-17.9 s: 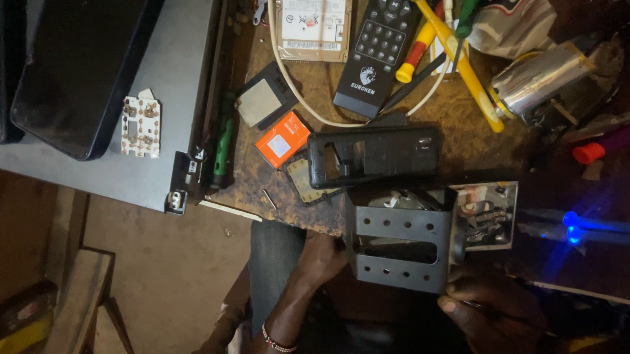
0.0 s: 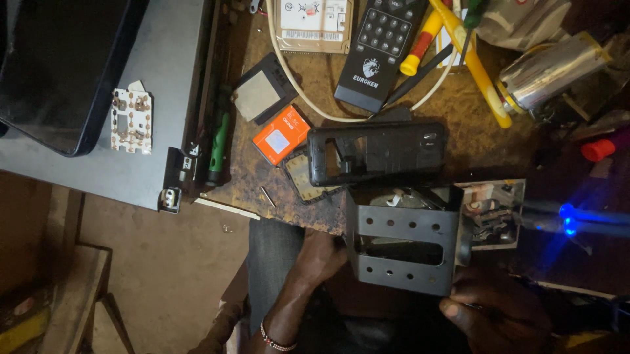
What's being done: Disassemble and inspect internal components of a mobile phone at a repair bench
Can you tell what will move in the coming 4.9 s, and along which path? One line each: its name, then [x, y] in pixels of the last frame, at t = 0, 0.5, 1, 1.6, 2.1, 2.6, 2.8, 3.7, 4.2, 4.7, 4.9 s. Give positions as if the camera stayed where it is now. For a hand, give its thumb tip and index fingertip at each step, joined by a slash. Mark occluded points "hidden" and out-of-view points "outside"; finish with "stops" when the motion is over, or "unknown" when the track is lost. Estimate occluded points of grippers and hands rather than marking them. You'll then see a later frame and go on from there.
black tweezers: [484, 310] [441, 306] outside outside hidden hidden hidden hidden hidden outside outside
hot air gun with black hose: hidden [338, 266] outside hidden hidden hidden outside hidden hidden hidden hidden
right hand: [449, 307]/[444, 308] [458, 329]/[462, 312] outside outside outside outside outside outside outside [597, 322]/[622, 302] outside

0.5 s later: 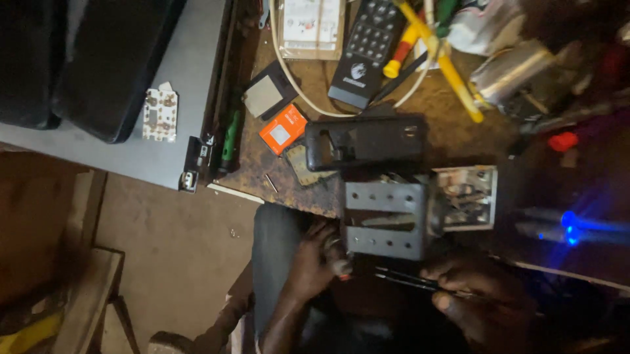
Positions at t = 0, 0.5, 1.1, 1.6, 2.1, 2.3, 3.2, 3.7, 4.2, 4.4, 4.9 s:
black tweezers: [428, 284] [579, 345] outside hidden hidden hidden hidden hidden [598, 170] stops
hot air gun with black hose: [337, 260] [224, 337] outside hidden hidden outside hidden hidden hidden hidden hidden
left hand: [340, 255]/[337, 231] [294, 319]/[300, 284] unknown
right hand: [440, 296]/[443, 283] outside outside outside outside outside outside outside [560, 286]/[575, 264] outside/[486, 346] outside

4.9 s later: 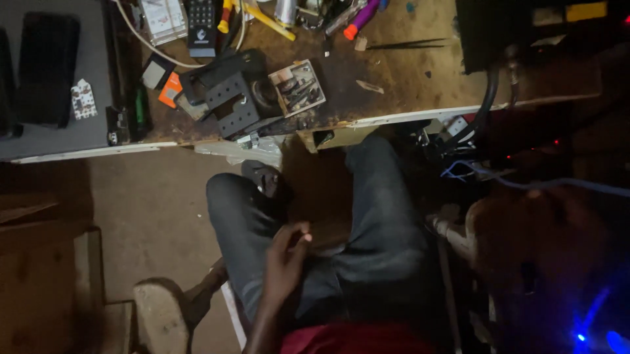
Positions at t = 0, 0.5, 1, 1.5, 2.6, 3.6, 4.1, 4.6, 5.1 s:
black perforated metal stand: [239, 102] [239, 102] [239, 102] [240, 105] [240, 104] [250, 97] [253, 92] [266, 82] [278, 73]
black phone housing: [222, 75] [222, 75] [222, 75] [222, 75] [222, 75] [231, 67] [226, 61] [223, 61] [214, 67]
left hand: [307, 236]/[311, 228] [301, 223]/[307, 217] [252, 205]/[258, 197] [220, 157]/[224, 154] [223, 145]/[227, 149] [208, 97]/[199, 77] [210, 95]/[201, 85] [204, 95]/[198, 90] [240, 124]/[226, 94]
right hand: [468, 225]/[459, 218] [408, 230]/[403, 222] [307, 176]/[300, 146] [259, 128]/[217, 61] [256, 117]/[224, 56] [269, 111]/[239, 50] [269, 99]/[236, 41] [278, 98]/[260, 29] [282, 92]/[281, 21]

